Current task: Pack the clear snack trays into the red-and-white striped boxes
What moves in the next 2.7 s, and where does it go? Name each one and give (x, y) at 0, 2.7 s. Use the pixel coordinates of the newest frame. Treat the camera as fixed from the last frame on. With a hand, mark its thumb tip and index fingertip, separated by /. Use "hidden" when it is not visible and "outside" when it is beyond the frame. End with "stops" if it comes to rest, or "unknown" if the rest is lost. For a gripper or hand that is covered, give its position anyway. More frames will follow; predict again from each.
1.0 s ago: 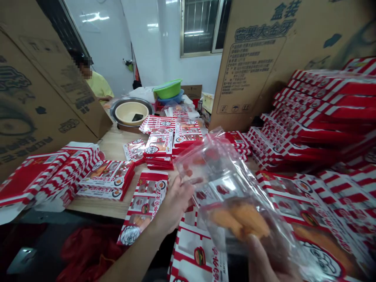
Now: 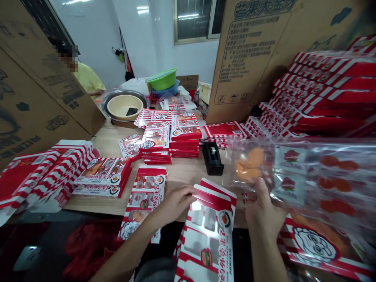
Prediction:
red-and-white striped window box: (207, 233) (134, 194)
clear wrapped snack tray: (303, 179) (134, 196)
left hand: (195, 198)/(200, 196) (179, 120)/(181, 116)

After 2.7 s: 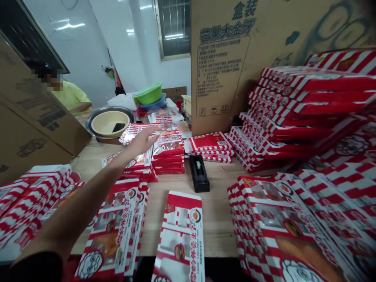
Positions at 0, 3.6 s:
red-and-white striped window box: (181, 239) outside
left hand: (157, 138)/(161, 133) (174, 260)/(174, 255)

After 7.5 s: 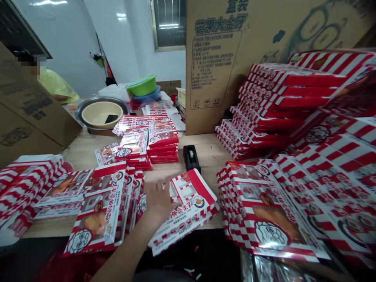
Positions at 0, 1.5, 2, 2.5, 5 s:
stack of flat striped boxes: (183, 210) (169, 204) (134, 270) stops
red-and-white striped window box: (185, 200) (170, 198) (160, 228) (180, 242) (180, 259)
clear wrapped snack tray: hidden hidden (192, 218) (204, 172) (189, 220)
left hand: (177, 198)/(166, 179) (160, 219)/(163, 200) (162, 190)/(163, 185) (163, 203)/(164, 198) (157, 211)/(150, 223)

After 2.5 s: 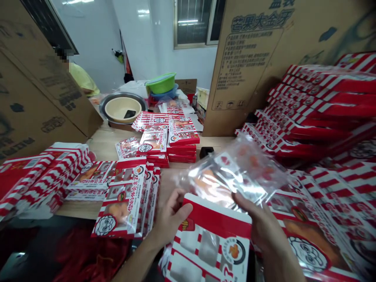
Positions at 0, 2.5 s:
red-and-white striped window box: (210, 244) (211, 261)
clear wrapped snack tray: (232, 176) (218, 223)
left hand: (191, 203)/(189, 197) (185, 210)/(177, 220)
right hand: (232, 189)/(225, 183) (256, 196)/(246, 189)

